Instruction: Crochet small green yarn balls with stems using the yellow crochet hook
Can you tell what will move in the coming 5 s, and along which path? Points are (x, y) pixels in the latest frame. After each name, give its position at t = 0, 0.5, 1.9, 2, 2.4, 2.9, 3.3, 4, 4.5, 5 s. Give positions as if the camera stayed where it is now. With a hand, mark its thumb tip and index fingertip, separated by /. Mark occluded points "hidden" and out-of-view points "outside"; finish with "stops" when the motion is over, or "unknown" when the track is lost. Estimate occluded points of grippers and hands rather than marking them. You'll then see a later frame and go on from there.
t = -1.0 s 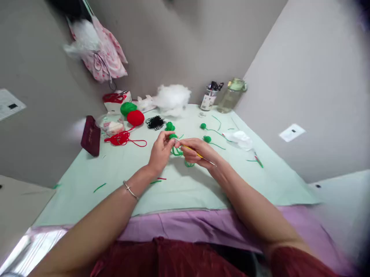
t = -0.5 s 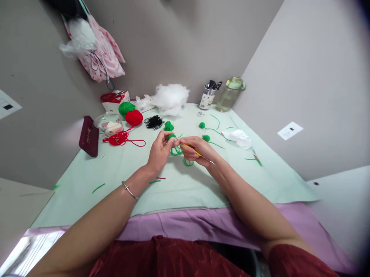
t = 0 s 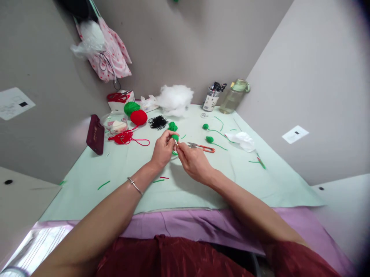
yellow crochet hook: (180, 148) (191, 163) (196, 149) (196, 144) (194, 143) (192, 145) (192, 145) (194, 144) (186, 145) (194, 142)
small green crocheted ball in progress: (175, 138) (171, 134) (182, 137) (183, 140) (182, 139) (181, 140) (180, 139) (181, 140) (177, 141) (181, 138)
green working yarn strand: (175, 154) (172, 145) (189, 157) (190, 157) (189, 158) (189, 158) (188, 157) (189, 158) (180, 155) (189, 157)
left hand: (177, 138)/(177, 138) (173, 134)/(174, 133) (184, 141)/(184, 137) (185, 143)/(185, 140) (183, 140)/(181, 138) (183, 142)/(180, 139) (183, 140)/(177, 140) (187, 142)/(178, 141) (178, 142)/(173, 140) (185, 140)/(176, 140)
right hand: (176, 150)/(181, 155) (177, 150)/(172, 156) (179, 138)/(188, 145) (178, 141)/(189, 147) (179, 140)/(186, 147) (181, 143)/(187, 148) (181, 144)/(187, 150) (183, 143)/(189, 149) (180, 145)/(183, 149) (183, 141)/(186, 145)

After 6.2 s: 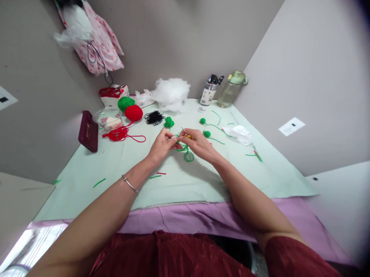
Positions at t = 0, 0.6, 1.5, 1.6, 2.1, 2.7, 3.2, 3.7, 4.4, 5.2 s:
yellow crochet hook: (189, 137) (186, 138) (190, 138) (188, 139) (185, 135) (188, 145) (191, 155) (191, 152) (198, 150) (176, 141)
small green crocheted ball in progress: (177, 138) (173, 133) (175, 133) (175, 133) (174, 134) (164, 131) (168, 132) (170, 134) stops
green working yarn strand: (187, 153) (184, 152) (185, 152) (185, 152) (184, 152) (173, 140) (172, 151) stops
left hand: (182, 136)/(172, 137) (176, 133)/(172, 131) (179, 134)/(180, 131) (179, 136)/(179, 132) (179, 135)/(179, 133) (170, 131)/(168, 130) (171, 134)/(173, 132) (174, 135)/(176, 133) (177, 134)/(177, 133) (173, 136)/(175, 137)
right hand: (180, 137)/(182, 143) (175, 135)/(178, 142) (174, 132)/(179, 143) (174, 135)/(179, 144) (175, 135)/(179, 144) (171, 142)/(169, 144) (176, 139)/(173, 149) (174, 140)/(173, 149) (179, 137)/(179, 142) (174, 143)/(178, 149)

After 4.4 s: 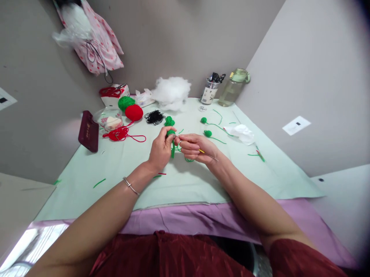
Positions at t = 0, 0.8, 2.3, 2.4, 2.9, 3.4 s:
yellow crochet hook: (198, 150) (176, 142) (187, 151) (188, 158) hidden hidden
green working yarn strand: (174, 151) (173, 152) (175, 148) (174, 148) (176, 149) (184, 154)
right hand: (179, 137)/(179, 142) (174, 143)/(179, 149) (173, 135)/(174, 138) (170, 137)/(174, 144) (175, 139)/(177, 147) (177, 141)/(180, 150)

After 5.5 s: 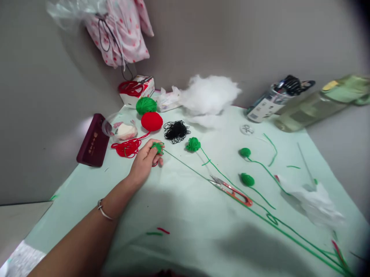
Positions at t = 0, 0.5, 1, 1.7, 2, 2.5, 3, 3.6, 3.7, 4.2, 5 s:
yellow crochet hook: hidden hidden (293, 239) (182, 175) (188, 170) (194, 176) (205, 176) (205, 176) (206, 177) (218, 189) (204, 202)
small green crocheted ball in progress: (157, 148) (158, 149) (155, 162) (152, 170) (156, 167) (159, 169) (158, 173) (165, 179) (166, 180) (170, 183) (184, 190)
green working yarn strand: (266, 218) (274, 188) (223, 214) (217, 195) (219, 196) (237, 213) (179, 177) (182, 175) (183, 175) (187, 176) (244, 230)
left hand: (161, 145)/(162, 147) (163, 148)/(164, 150) (160, 163)/(165, 161) (158, 168)/(157, 177) (161, 166)/(162, 167) (164, 169)/(163, 169) (163, 171)/(163, 173) (168, 178)/(177, 178) (169, 178)/(177, 179) (176, 181)/(174, 184) (189, 181)/(189, 186)

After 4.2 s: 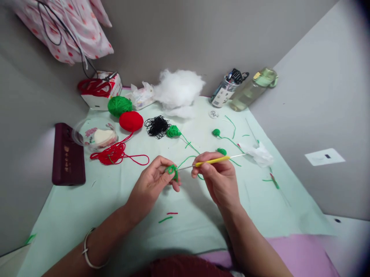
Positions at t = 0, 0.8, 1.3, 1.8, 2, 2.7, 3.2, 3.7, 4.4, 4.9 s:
yellow crochet hook: (212, 161) (203, 174) (218, 170) (210, 176) (212, 174) (210, 172) (210, 169) (222, 179) (207, 175) (208, 176)
small green crocheted ball in progress: (172, 171) (186, 172) (197, 165) (182, 174) (185, 169) (185, 166) (187, 164) (193, 176) (183, 169) (184, 169)
green working yarn strand: (185, 161) (233, 180) (177, 161) (147, 137) (156, 144) (169, 151) (167, 151) (177, 171) (171, 160) (173, 160)
left hand: (177, 167)/(175, 171) (188, 163)/(188, 168) (175, 163)/(173, 180) (133, 130)/(151, 153) (122, 127)/(141, 119) (179, 167)/(178, 144) (179, 166)/(177, 152) (171, 146)/(162, 173) (183, 171)/(176, 177) (187, 171)/(188, 149)
right hand: (201, 163)/(201, 161) (188, 171)/(179, 161) (197, 166)/(199, 159) (184, 173)/(188, 167) (187, 169)/(192, 164) (187, 166)/(191, 160) (190, 162)/(192, 157) (196, 176)/(200, 170) (185, 168)/(189, 166) (186, 167)/(190, 163)

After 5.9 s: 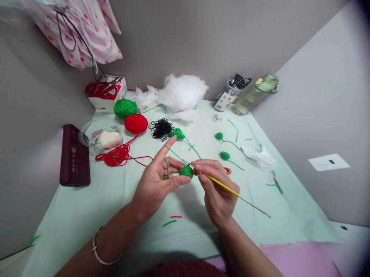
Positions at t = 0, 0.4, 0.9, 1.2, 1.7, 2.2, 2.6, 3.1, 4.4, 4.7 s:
yellow crochet hook: (221, 185) (222, 180) (213, 170) (217, 172) (219, 165) (226, 181) (217, 219) (220, 224) (234, 190) (234, 168)
green working yarn strand: (175, 154) (174, 155) (173, 155) (174, 155) (180, 161) (178, 162) (175, 159) (180, 163) (178, 162) (180, 163)
left hand: (192, 177)/(174, 137) (192, 179)/(175, 138) (186, 176)/(175, 139) (188, 178)/(178, 141) (186, 182)/(184, 145) (182, 179)/(181, 148) (189, 176)/(178, 146) (192, 179)/(185, 148) (192, 179)/(183, 149) (190, 179)/(188, 154)
right hand: (198, 173)/(195, 167) (200, 172)/(194, 169) (196, 166)/(192, 164) (198, 170)/(193, 169) (204, 168)/(196, 170) (200, 176)/(190, 177) (193, 183)/(182, 180) (195, 189)/(186, 186) (205, 178)/(198, 175) (217, 166)/(210, 170)

